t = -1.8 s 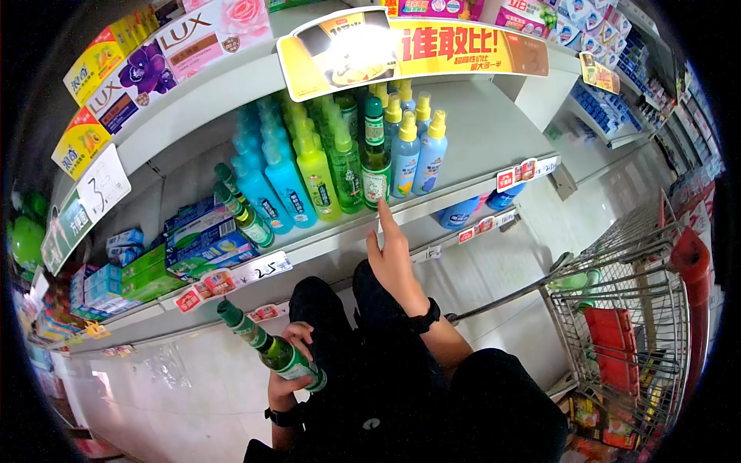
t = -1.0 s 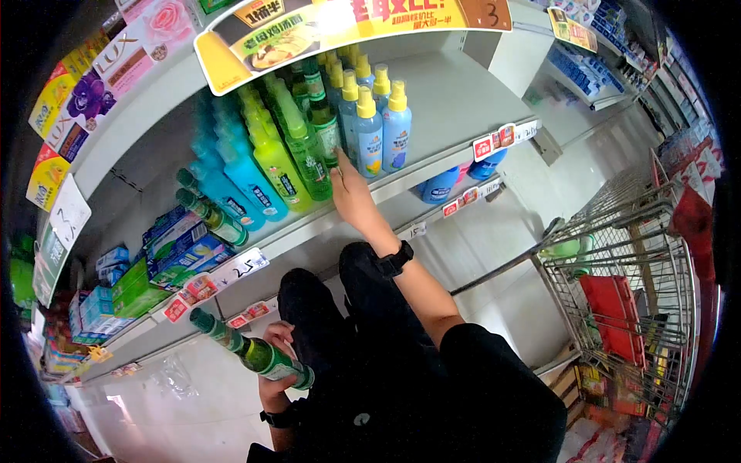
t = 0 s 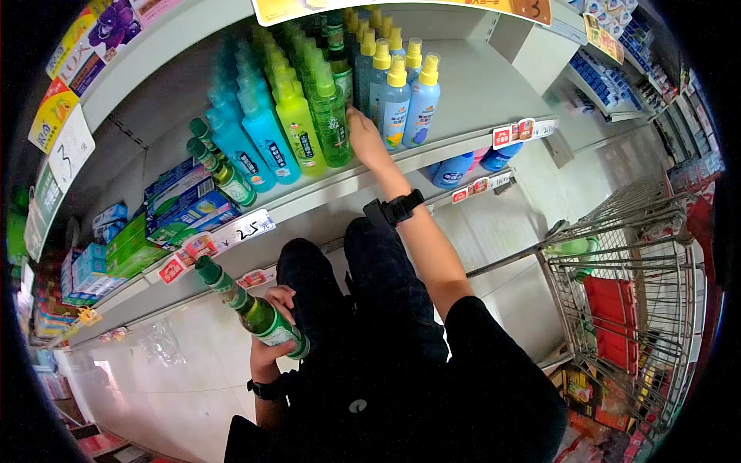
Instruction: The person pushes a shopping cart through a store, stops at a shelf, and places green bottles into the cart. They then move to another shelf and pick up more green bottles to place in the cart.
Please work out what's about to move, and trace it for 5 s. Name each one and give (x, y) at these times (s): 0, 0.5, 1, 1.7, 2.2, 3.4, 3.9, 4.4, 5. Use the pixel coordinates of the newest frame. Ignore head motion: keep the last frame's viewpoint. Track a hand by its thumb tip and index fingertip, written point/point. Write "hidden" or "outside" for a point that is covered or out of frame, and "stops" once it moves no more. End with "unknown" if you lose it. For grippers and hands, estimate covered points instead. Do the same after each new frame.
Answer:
green glass bottle: (261, 316) (266, 281) (305, 237) (399, 128) (374, 104) (358, 97) (363, 101) (363, 101) (355, 93)
left hand: (298, 345)/(289, 317) (300, 310)/(294, 285) (312, 270)/(316, 244) (303, 246)/(286, 210) (300, 251)/(291, 208) (300, 249)/(287, 210) stops
right hand: (351, 109)/(345, 107) (366, 130)/(351, 125) (306, 260)/(305, 227) (382, 152)/(408, 121) (362, 127)/(389, 97) (355, 120)/(380, 110) (361, 143)/(378, 121) (368, 165)/(375, 134) (359, 151)/(361, 126)

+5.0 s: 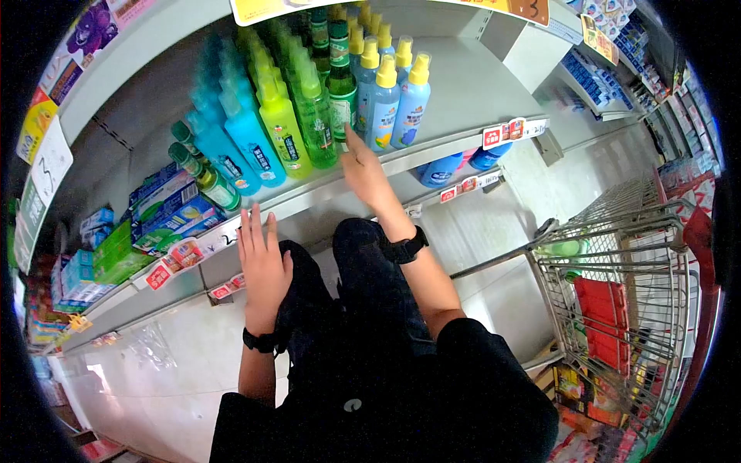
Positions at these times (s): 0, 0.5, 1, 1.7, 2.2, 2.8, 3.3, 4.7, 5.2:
green glass bottle: hidden hidden hidden hidden (606, 350) (606, 350) (591, 334) hidden hidden
green glass bottle: hidden hidden hidden hidden (584, 249) (584, 249) (584, 249) (586, 234) (649, 242)
left hand: (284, 252)/(270, 215) (284, 251)/(271, 215) (283, 239)/(271, 213) (274, 254)/(267, 215) (375, 265)/(361, 211) unknown
right hand: (346, 153)/(347, 126) (338, 136)/(341, 118) (344, 148)/(341, 125) (330, 174)/(344, 125) (462, 304)/(453, 281) unknown

